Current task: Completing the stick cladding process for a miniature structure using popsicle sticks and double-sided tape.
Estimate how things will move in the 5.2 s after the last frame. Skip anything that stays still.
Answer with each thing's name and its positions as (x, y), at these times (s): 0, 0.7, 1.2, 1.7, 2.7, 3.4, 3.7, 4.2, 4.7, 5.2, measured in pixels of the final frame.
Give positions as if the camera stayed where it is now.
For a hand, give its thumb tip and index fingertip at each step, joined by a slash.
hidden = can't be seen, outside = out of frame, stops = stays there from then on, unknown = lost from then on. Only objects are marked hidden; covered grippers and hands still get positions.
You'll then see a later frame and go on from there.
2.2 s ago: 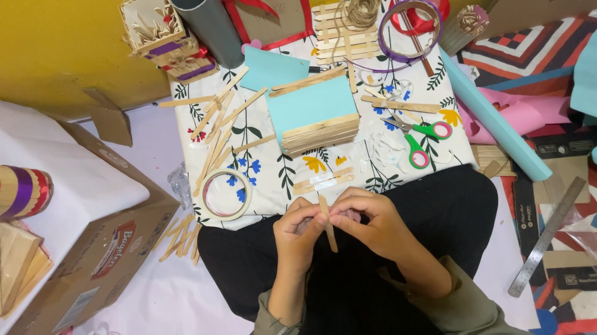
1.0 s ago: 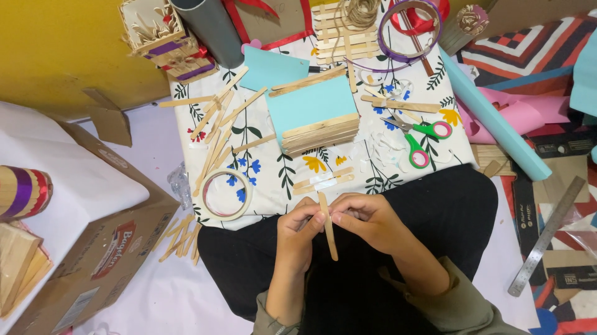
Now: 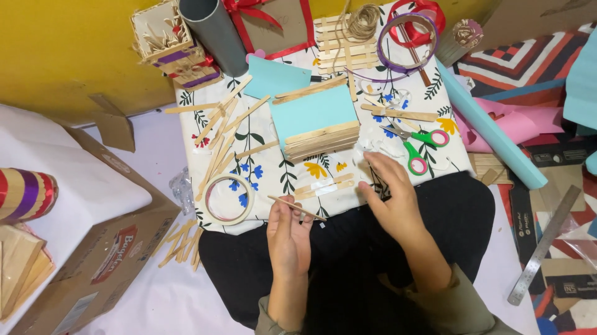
wooden popsicle stick: (297, 207) (319, 125) (319, 123) (321, 124) (320, 123) stops
left hand: (282, 203)/(290, 200) (276, 137)/(274, 129) (285, 129)/(281, 124) (291, 132)/(286, 125) (292, 131)/(285, 124) (299, 142)/(291, 128) (299, 140)/(290, 127) (292, 124)/(268, 118) (302, 130)/(288, 120) (304, 130)/(290, 121)
right hand: (362, 183)/(365, 158) (364, 115)/(361, 109) (356, 113)/(355, 104) (359, 115)/(356, 107) (358, 118)/(352, 112) (342, 128)/(341, 114) (342, 129)/(340, 114) (339, 121)/(349, 103) (330, 118)/(352, 92) (313, 124)/(346, 94)

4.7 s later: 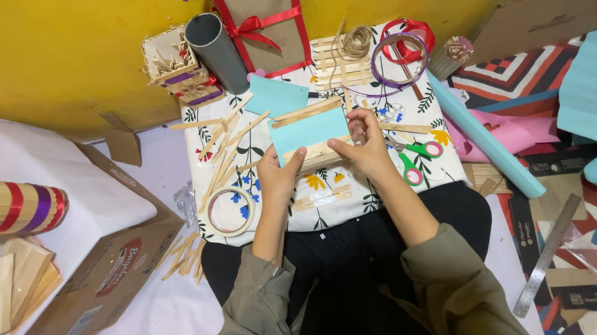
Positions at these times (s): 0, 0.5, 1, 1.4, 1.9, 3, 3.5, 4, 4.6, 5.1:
wooden popsicle stick: (323, 201) (323, 201) (323, 201) (323, 201) (323, 201) (314, 213) (316, 218) (323, 227) (330, 249) (322, 251)
white tape backing strip: hidden hidden hidden hidden hidden hidden hidden (330, 227) (334, 249) hidden
left hand: (302, 152)/(289, 143) (304, 152)/(291, 143) (304, 153)/(291, 145) (301, 153)/(288, 144) (310, 156)/(292, 148) (303, 224)/(300, 214) (309, 223)/(311, 218) (322, 240)/(319, 234) (323, 253)/(324, 242) (323, 250)/(318, 253)
right hand: (329, 141)/(348, 116) (312, 147)/(343, 119) (321, 142)/(342, 120) (331, 135)/(343, 120) (317, 144)/(342, 121) (331, 212)/(332, 209) (331, 216)/(328, 216) (340, 229)/(332, 223) (347, 246)/(338, 244) (330, 258)/(328, 251)

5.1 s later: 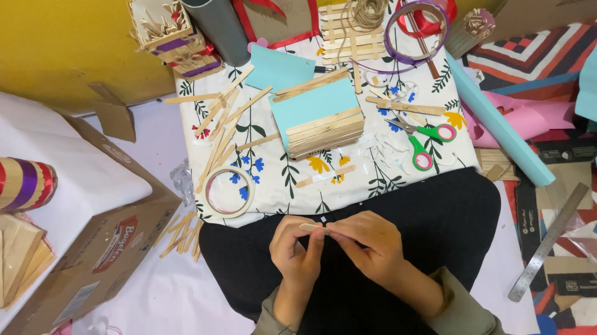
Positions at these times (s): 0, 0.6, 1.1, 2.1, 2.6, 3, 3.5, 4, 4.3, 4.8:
wooden popsicle stick: (325, 229) (308, 223) (317, 229) (334, 234) (324, 214) (327, 210) (326, 208) (316, 207) (317, 209) (317, 214)
white tape backing strip: hidden hidden hidden (332, 231) (347, 202) (369, 152) hidden hidden hidden hidden
left hand: (325, 227)/(320, 230) (300, 220)/(295, 222) (313, 225)/(311, 228) (325, 225)/(325, 227) (318, 223)/(318, 218) (312, 224)/(309, 217) (311, 222)/(308, 215) (339, 227)/(327, 199) (334, 215)/(334, 206) (340, 207)/(336, 202)
right hand: (332, 236)/(330, 229) (339, 241)/(324, 230) (333, 236)/(327, 228) (333, 225)/(329, 231) (351, 201)/(346, 206) (375, 160)/(371, 154) (358, 204)/(358, 187) (353, 208)/(351, 204) (351, 208)/(346, 206) (354, 198)/(352, 186)

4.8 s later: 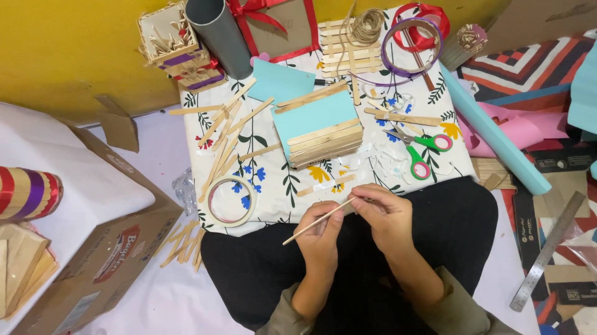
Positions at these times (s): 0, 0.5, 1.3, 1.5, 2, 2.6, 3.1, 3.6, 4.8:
wooden popsicle stick: (319, 221) (329, 120) (324, 121) (323, 120) (324, 122) (324, 123) stops
left hand: (341, 214)/(337, 209) (289, 150)/(286, 142) (290, 132)/(291, 130) (287, 131)/(288, 130) (289, 134)/(292, 130) (291, 139)/(290, 131) (290, 135)/(282, 125) (289, 132)/(256, 114) (301, 138)/(297, 140)
right hand: (355, 205)/(352, 193) (368, 108)/(374, 97) (359, 116)/(357, 105) (361, 115)/(355, 103) (364, 116)/(357, 107) (358, 117)/(355, 109) (359, 119)/(356, 110) (352, 117)/(365, 109) (332, 181)/(332, 174)

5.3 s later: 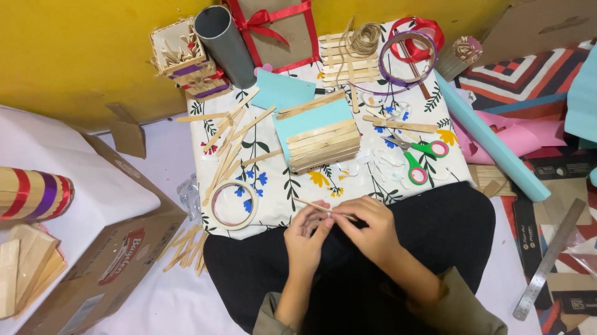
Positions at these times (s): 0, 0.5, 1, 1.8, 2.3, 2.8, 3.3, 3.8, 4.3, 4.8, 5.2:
wooden popsicle stick: (326, 210) (323, 224) (324, 220) (322, 227) (322, 229) (321, 229) (329, 231) (345, 222) stops
left hand: (335, 219)/(324, 205) (329, 229)/(331, 226) (331, 226)/(329, 221) (310, 220)/(317, 217) (313, 224)/(318, 221) (320, 229)/(324, 227) (315, 235)/(312, 227) (336, 244)/(337, 227) (337, 241)/(340, 228) stops
right hand: (334, 214)/(333, 212) (337, 238)/(331, 230) (337, 235)/(331, 226) (336, 242)/(332, 257) (338, 245)/(334, 259) (339, 248)/(336, 263) (345, 241)/(338, 231) (352, 229)/(367, 197) (355, 229)/(351, 225) (355, 230)/(350, 227) (356, 227)/(352, 221)

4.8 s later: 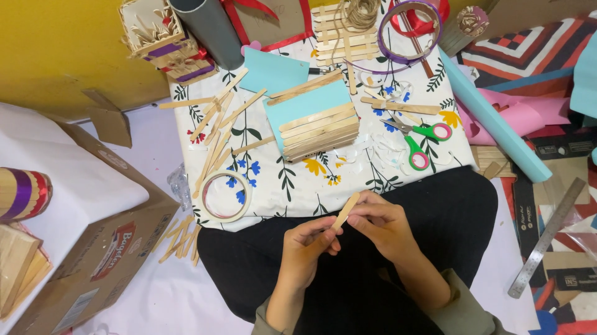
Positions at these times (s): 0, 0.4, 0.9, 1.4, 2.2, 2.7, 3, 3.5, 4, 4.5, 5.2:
wooden popsicle stick: (341, 217) (342, 215) (342, 212) (339, 210) (344, 208) (324, 193) (324, 193) (326, 196) (319, 143) (316, 107) (315, 109)
white tape backing strip: hidden hidden hidden hidden hidden (353, 212) (397, 119) hidden hidden hidden hidden
left hand: (332, 232)/(335, 219) (333, 231)/(337, 218) (338, 232)/(337, 215) (335, 228)/(335, 214) (343, 233)/(339, 210) (322, 219)/(321, 199) (316, 219)/(318, 206) (306, 213)/(313, 202) (285, 158)/(283, 147) (271, 122)/(267, 120) (278, 123)/(274, 117)
right hand: (349, 222)/(344, 219) (351, 219)/(347, 213) (348, 216)/(346, 210) (347, 218)/(339, 212) (351, 211)/(346, 207) (361, 207)/(358, 209) (405, 146)/(405, 119) (366, 175)/(360, 154) (359, 136)/(356, 130) (356, 93)/(352, 85) (352, 100)/(348, 91)

